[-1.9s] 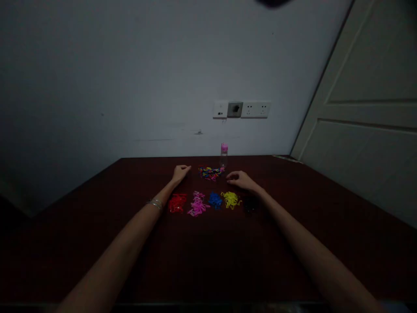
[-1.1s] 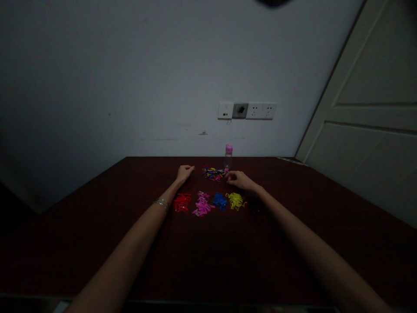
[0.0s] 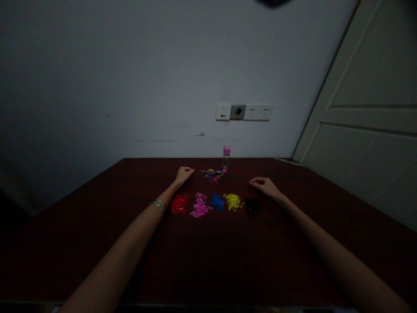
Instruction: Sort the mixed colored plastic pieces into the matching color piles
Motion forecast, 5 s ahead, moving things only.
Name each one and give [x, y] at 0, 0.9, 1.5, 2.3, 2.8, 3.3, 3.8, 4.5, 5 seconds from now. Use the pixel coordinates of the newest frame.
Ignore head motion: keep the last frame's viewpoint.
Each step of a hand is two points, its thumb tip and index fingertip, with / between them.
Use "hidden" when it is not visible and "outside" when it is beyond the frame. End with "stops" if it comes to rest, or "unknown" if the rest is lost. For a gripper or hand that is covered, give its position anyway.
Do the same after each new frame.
small pink plastic piece: hidden [203, 177] [200, 190] hidden hidden hidden hidden hidden hidden
small pink plastic piece: hidden hidden hidden hidden hidden [216, 180] [206, 188] hidden hidden
left hand: [194, 170]/[194, 173] [203, 178]/[203, 178] [196, 190]/[198, 190] [184, 170]/[185, 173] [184, 171]/[185, 175] [184, 172]/[185, 176] [184, 172]/[185, 176] [184, 173]/[186, 176] [205, 197]/[209, 196]
right hand: [252, 184]/[250, 184] [253, 184]/[251, 184] [252, 185]/[250, 184] [253, 185]/[250, 185] [232, 185]/[229, 183] [219, 182]/[216, 181] [210, 190]/[205, 189] [244, 182]/[243, 180] [246, 183]/[244, 183]

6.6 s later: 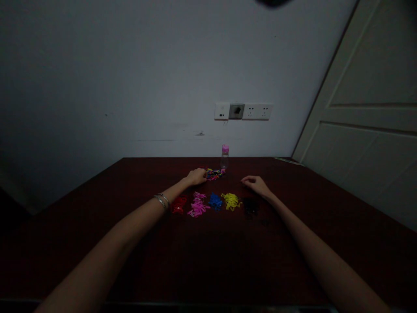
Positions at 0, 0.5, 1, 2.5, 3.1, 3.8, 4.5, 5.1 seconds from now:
small pink plastic piece: [207, 178] [198, 187] hidden hidden hidden hidden hidden hidden
small pink plastic piece: hidden hidden hidden [215, 177] [215, 177] [203, 196] hidden hidden
left hand: [205, 180]/[206, 180] [194, 188]/[195, 188] [192, 170]/[189, 174] [182, 168]/[182, 174] [182, 168]/[182, 174] [183, 168]/[182, 174] [187, 173]/[185, 177] [208, 178]/[205, 178]
right hand: [245, 183]/[242, 182] [244, 183]/[242, 182] [244, 183]/[242, 183] [216, 179]/[215, 179] [216, 179]/[217, 179] [205, 199]/[203, 198] [242, 178]/[241, 178] [241, 179]/[239, 180]

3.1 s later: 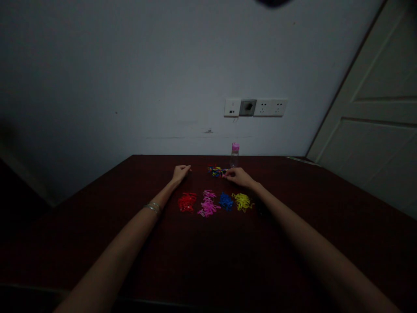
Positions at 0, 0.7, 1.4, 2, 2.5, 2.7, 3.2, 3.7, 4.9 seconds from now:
small pink plastic piece: [224, 176] [213, 195] hidden hidden hidden hidden hidden hidden hidden
small pink plastic piece: hidden hidden hidden hidden [213, 173] [213, 173] [211, 174] [209, 190] hidden
left hand: [191, 166]/[191, 172] [191, 166]/[191, 172] [195, 171]/[193, 175] [216, 176]/[213, 176] [213, 176]/[214, 176] [213, 175]/[213, 176] [210, 175]/[211, 176] [206, 189]/[208, 191] [198, 166]/[197, 173]
right hand: [226, 177]/[225, 178] [215, 198]/[212, 197] [253, 177]/[251, 177] [251, 178]/[249, 179] stops

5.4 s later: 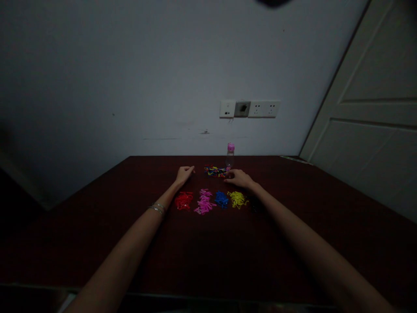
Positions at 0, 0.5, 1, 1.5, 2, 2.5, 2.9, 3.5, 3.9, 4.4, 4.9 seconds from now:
small red plastic piece: hidden [223, 177] [227, 178] [211, 179] [193, 190] hidden hidden hidden hidden hidden hidden
small yellow plastic piece: hidden hidden hidden hidden hidden hidden hidden [208, 171] [207, 170] [234, 185] hidden
left hand: [194, 167]/[194, 173] [194, 167]/[194, 173] [193, 166]/[194, 173] [192, 166]/[193, 172] [192, 166]/[193, 172] [195, 168]/[195, 173] [201, 174]/[202, 174] [208, 174]/[209, 174] [207, 171]/[208, 171] [231, 185]/[234, 186] [223, 176]/[223, 179]
right hand: [225, 181]/[227, 178] [223, 178]/[226, 179] [230, 178]/[230, 179] [214, 180]/[213, 182] [197, 189]/[195, 191] [249, 180]/[248, 180] stops

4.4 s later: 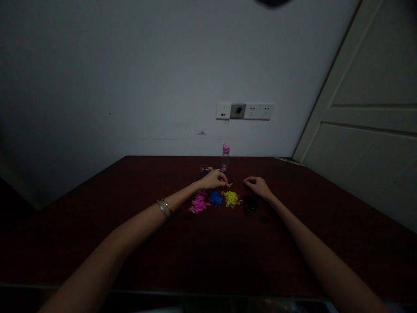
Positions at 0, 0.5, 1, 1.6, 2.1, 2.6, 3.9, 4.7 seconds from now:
left hand: [226, 185]/[228, 186] [218, 176]/[218, 180] [186, 165]/[188, 170] [186, 165]/[188, 171] [186, 166]/[188, 172] [185, 166]/[188, 172] [203, 176]/[203, 177] [208, 175]/[208, 180]
right hand: [246, 182]/[243, 182] [246, 182]/[243, 182] [246, 183]/[243, 183] [232, 179]/[230, 176] [220, 177]/[221, 177] [227, 179]/[227, 180] [241, 182]/[240, 184] [241, 182]/[239, 184]

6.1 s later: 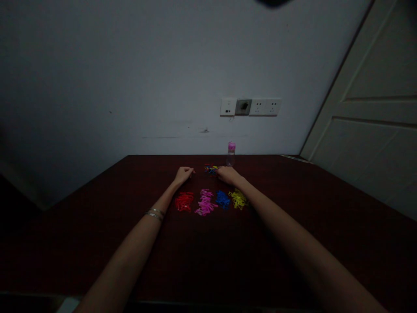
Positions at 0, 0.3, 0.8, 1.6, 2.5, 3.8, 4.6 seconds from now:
small red plastic piece: [218, 175] [218, 174] [191, 189] hidden hidden hidden hidden
left hand: [193, 169]/[195, 174] [193, 169]/[195, 174] [193, 169]/[195, 173] [193, 169]/[195, 174] [193, 169]/[195, 173] [193, 170]/[195, 174] [209, 178]/[209, 176]
right hand: [219, 175]/[218, 175] [220, 176]/[218, 177] [196, 188]/[193, 188] [194, 187]/[192, 188] [204, 187]/[197, 189] [223, 172]/[220, 173] [257, 177]/[254, 178]

